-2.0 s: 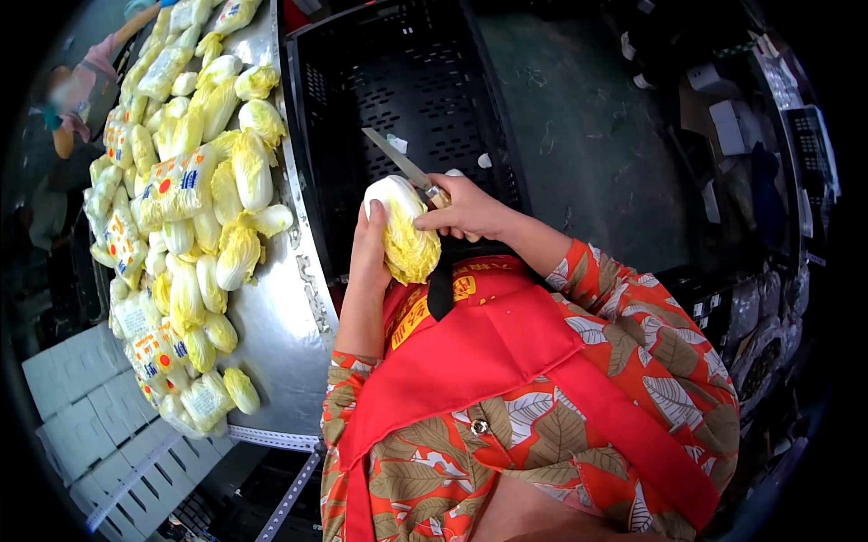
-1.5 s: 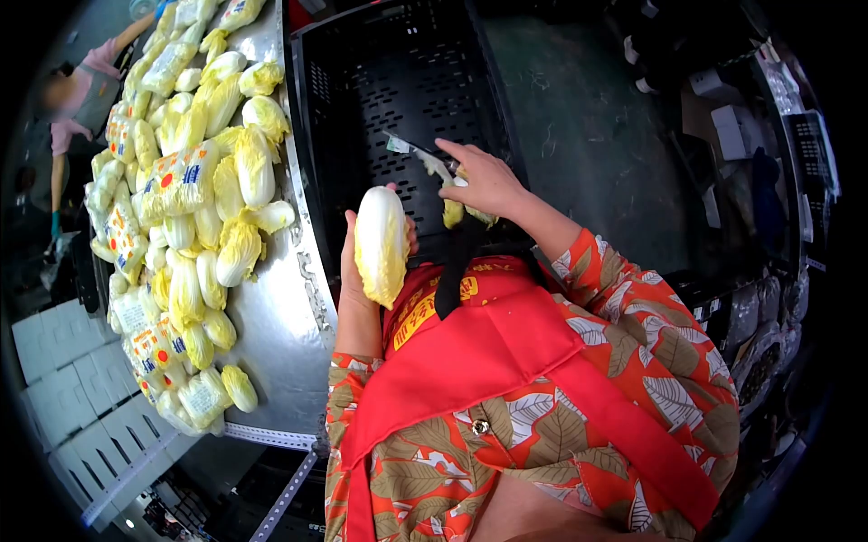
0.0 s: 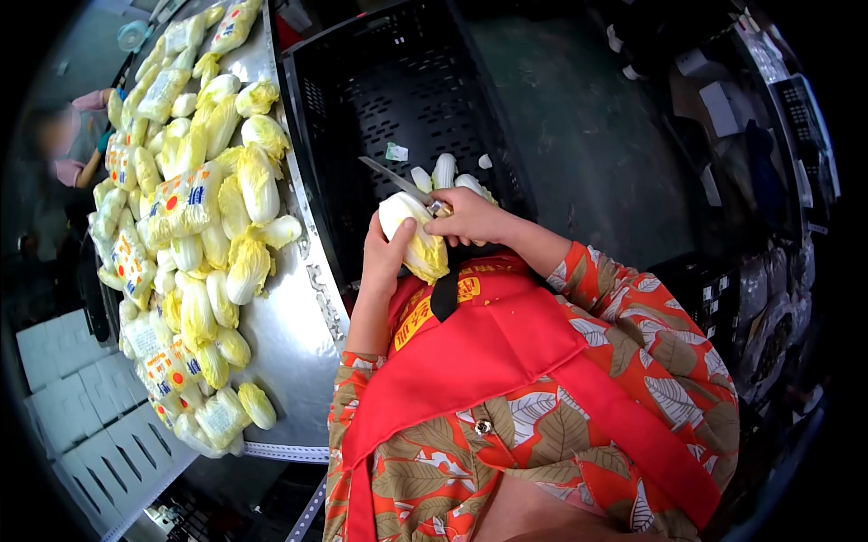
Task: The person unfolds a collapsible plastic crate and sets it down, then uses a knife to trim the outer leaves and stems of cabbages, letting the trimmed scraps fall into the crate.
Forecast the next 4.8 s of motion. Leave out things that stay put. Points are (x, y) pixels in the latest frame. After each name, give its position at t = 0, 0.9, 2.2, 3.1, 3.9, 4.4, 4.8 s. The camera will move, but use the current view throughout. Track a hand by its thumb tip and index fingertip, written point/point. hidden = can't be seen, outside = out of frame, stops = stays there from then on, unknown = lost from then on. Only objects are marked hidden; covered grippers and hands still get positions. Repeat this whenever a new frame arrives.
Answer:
baby napa cabbage head: (412, 234) (391, 212) (394, 219) (388, 225) (382, 217) (389, 212) (381, 233)
knife with wooden handle: (410, 187) (403, 170) (404, 170) (423, 165) (422, 150) (412, 184) (412, 173)
bunch of yellow cabbage leaves: hidden hidden (420, 238) (427, 231) (416, 221) (413, 232) (418, 224)
left hand: (409, 218)/(398, 203) (393, 207)/(384, 193) (401, 216)/(380, 195) (378, 211)/(392, 200) (375, 207)/(384, 191) (403, 221)/(388, 194) (363, 212)/(399, 214)
right hand: (427, 230)/(423, 212) (403, 221)/(406, 175) (406, 222)/(413, 175) (420, 212)/(422, 174) (404, 200)/(414, 172) (413, 226)/(405, 176) (418, 214)/(413, 166)

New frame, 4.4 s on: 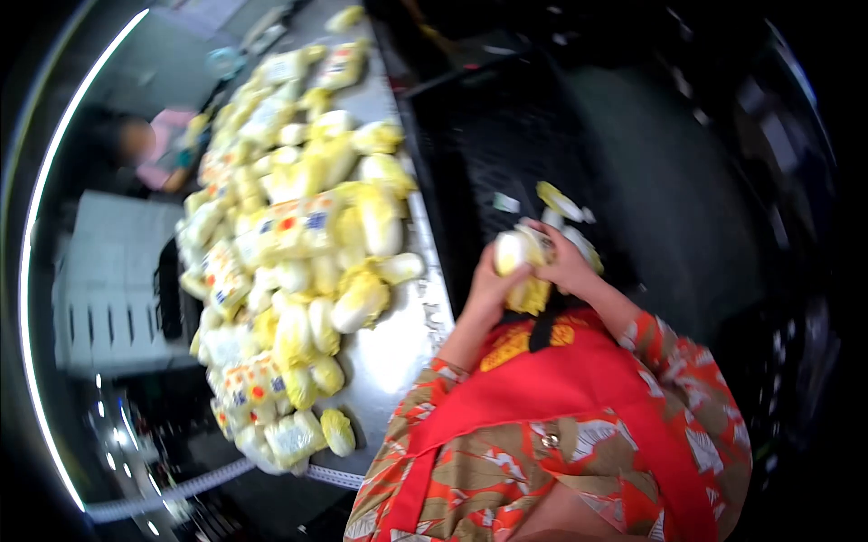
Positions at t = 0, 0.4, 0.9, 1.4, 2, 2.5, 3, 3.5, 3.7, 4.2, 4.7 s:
baby napa cabbage head: (513, 257) (504, 277) (509, 272) (516, 277) (508, 271) (509, 267) (508, 264) (505, 286) (504, 295) (482, 288) (459, 303)
knife with wooden handle: (534, 233) (537, 223) (544, 216) (535, 225) (541, 217) (536, 216) (533, 225) (530, 228) (539, 221) (537, 207) (499, 242)
bunch of yellow cabbage leaves: (533, 278) (540, 270) (542, 278) (542, 282) (542, 279) (538, 281) (535, 283) (549, 286) (562, 274) (546, 268) (531, 286)
left hand: (526, 266)/(511, 241) (490, 255)/(520, 261) (492, 256)/(508, 247) (517, 267)/(515, 249) (486, 247)/(506, 241) (520, 261)/(510, 250) (510, 253)/(514, 243) (492, 261)/(517, 264) (491, 282)/(520, 260) (493, 281)/(489, 265) (461, 292)/(458, 265)
right hand: (535, 272)/(527, 225) (541, 261)/(537, 216) (542, 265)/(533, 229) (533, 268)/(530, 225) (544, 263)/(541, 219) (535, 265)/(540, 216) (526, 275)/(540, 219) (539, 281)/(539, 225) (558, 266)/(546, 215) (550, 260)/(543, 207) (532, 280)/(503, 224)

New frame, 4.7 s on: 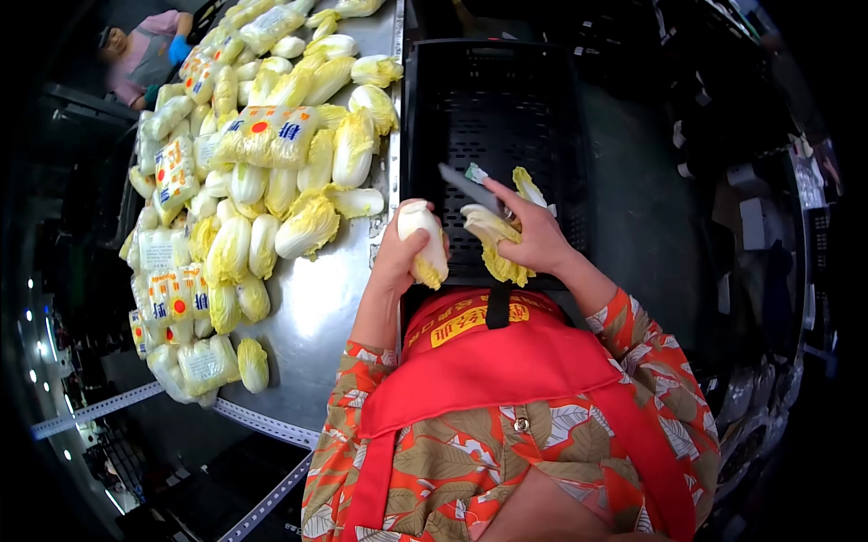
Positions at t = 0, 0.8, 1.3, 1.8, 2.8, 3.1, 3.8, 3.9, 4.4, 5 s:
baby napa cabbage head: (423, 244) (426, 249) (430, 238) (414, 183) outside hidden hidden hidden hidden hidden
knife with wooden handle: (480, 195) (456, 228) (498, 202) (520, 193) (535, 218) (526, 202) (596, 174) (596, 175) (590, 170) (628, 201)
black plastic crate: (494, 156) (494, 156) (494, 156) (494, 156) (494, 156) (494, 156) (498, 163) (495, 164) (492, 176) (505, 192)
bunch of yellow cabbage leaves: (499, 247) (502, 268) (518, 258) (519, 249) (526, 259) (511, 243) (443, 303) (443, 314) (473, 340) (468, 367)
left hand: (430, 231)/(430, 206) (420, 213)/(442, 220) (408, 199)/(446, 200) (397, 171)/(416, 147) outside (477, 176)/(477, 174) (436, 272)/(451, 267) (437, 286)/(448, 280) (460, 320)/(464, 316) (458, 349)/(463, 350)
right hand: (502, 242)/(489, 179) (498, 265)/(466, 205) (517, 246)/(503, 203) (518, 237)/(515, 199) (528, 251)/(532, 211) (516, 232)/(520, 191) (583, 203)/(606, 178) (585, 205)/(607, 178) (586, 202)/(595, 177) (608, 221)/(614, 204)

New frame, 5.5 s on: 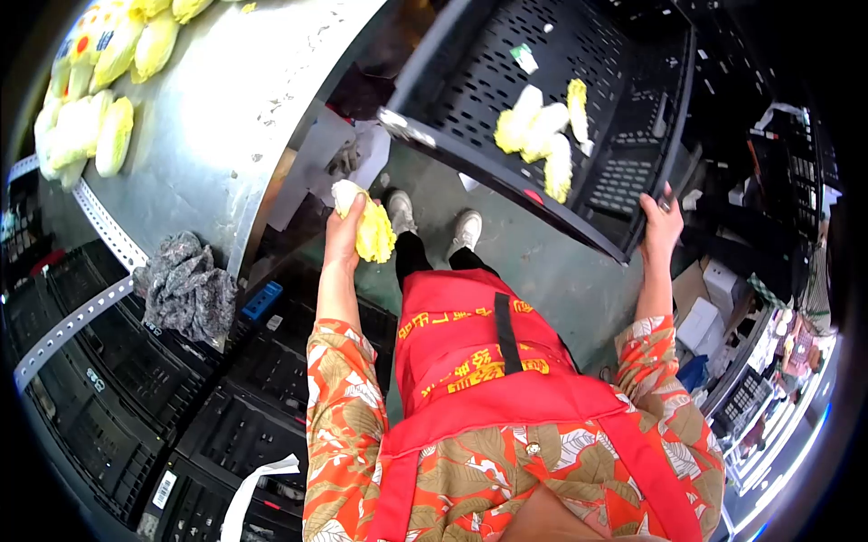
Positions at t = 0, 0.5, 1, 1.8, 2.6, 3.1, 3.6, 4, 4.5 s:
knife with wooden handle: (670, 192) (681, 206) (678, 210) (679, 203) (558, 239) (436, 274) (367, 311) (430, 243) (477, 236)
bunch of yellow cabbage leaves: (368, 224) (359, 159) (386, 59) (359, 210) (364, 365) (344, 349) (320, 325) (352, 346) (331, 335)
clear plastic bag: hidden hidden hidden (381, 84) (407, 258) (392, 262) (376, 271) (388, 294) (368, 291)
left hand: (360, 195)/(365, 194) (363, 130)/(362, 136) (388, 32)/(369, 30) (359, 179)/(344, 169) (348, 356)/(366, 312) (342, 316)/(342, 311) (307, 293)/(322, 275) (359, 317)/(370, 303) (323, 311)/(326, 309)
right hand: (644, 195)/(658, 182) (647, 213)/(664, 201) (645, 214)/(662, 198) (646, 209)/(661, 191) (525, 265)/(508, 233) (431, 291)/(431, 285) (388, 319)/(387, 312) (408, 293)/(422, 242) (441, 261)/(444, 253)

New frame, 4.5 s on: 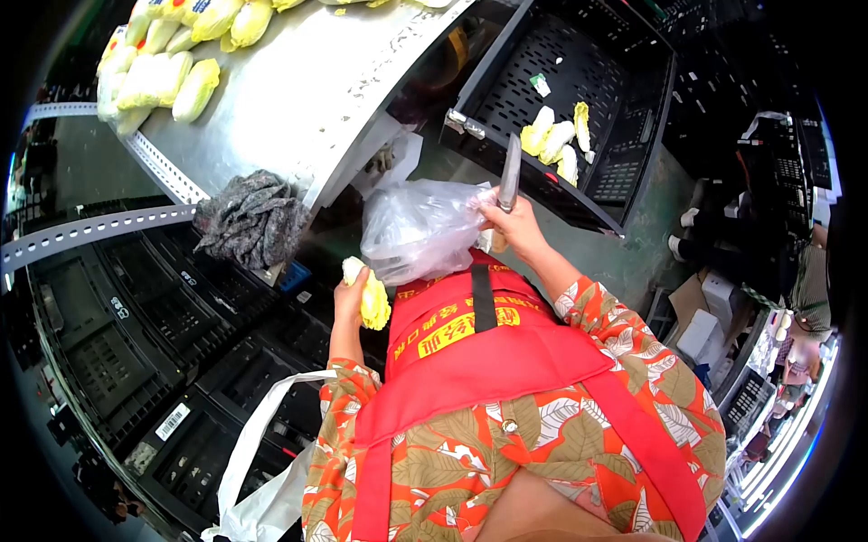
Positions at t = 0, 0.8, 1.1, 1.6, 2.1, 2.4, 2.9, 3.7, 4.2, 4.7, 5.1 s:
knife with wooden handle: (507, 190) (424, 251) (427, 263) (557, 220) (549, 218) (514, 222) (587, 261) (710, 155) (696, 129) (693, 98) (681, 45)
bunch of yellow cabbage leaves: (369, 294) (446, 210) (420, 195) (381, 257) (392, 268) (396, 267) hidden hidden hidden hidden hidden
clear plastic bag: (420, 230) (445, 224) (413, 222) (420, 234) (415, 258) (417, 254) (483, 243) (513, 246) (568, 233) (651, 106) (679, 36)
left hand: (365, 269)/(366, 271) (424, 212)/(444, 209) (404, 187)/(425, 183) (361, 221)/(363, 222) (358, 298)/(340, 301) (370, 263)/(365, 239) (488, 263)/(476, 264) (526, 240)/(514, 259) (588, 232)/(573, 244) (671, 118)/(662, 116) (689, 53)/(678, 44)
right hand: (481, 207)/(482, 203) (415, 282)/(405, 276) (425, 313)/(401, 302) (539, 232)/(529, 214) (523, 227)/(518, 220) (502, 246)/(496, 238) (586, 288)/(576, 265) (705, 160)/(697, 148) (696, 136)/(686, 129) (697, 112)/(684, 100) (683, 54)/(676, 50)

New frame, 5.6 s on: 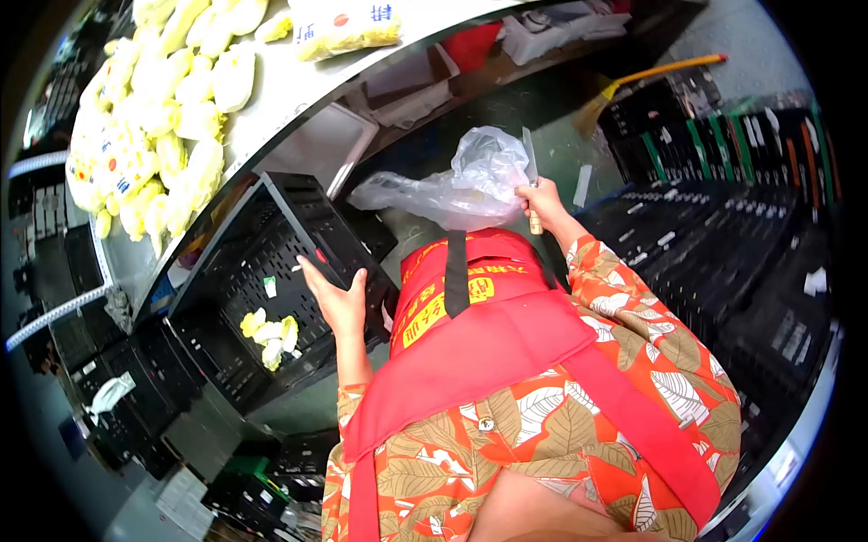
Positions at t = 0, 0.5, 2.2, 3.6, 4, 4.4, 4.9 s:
knife with wooden handle: (532, 173) (477, 127) hidden hidden hidden hidden (372, 174)
black plastic crate: (278, 291) (275, 297) (238, 331) (217, 345) stops
clear plastic bag: (468, 186) (428, 154) hidden hidden hidden hidden (326, 192)
left hand: (356, 272)/(303, 253) (346, 283)/(302, 262) (267, 335)/(240, 318) (220, 330)/(209, 324) stops
right hand: (516, 191)/(520, 189) (470, 150)/(472, 147) unknown

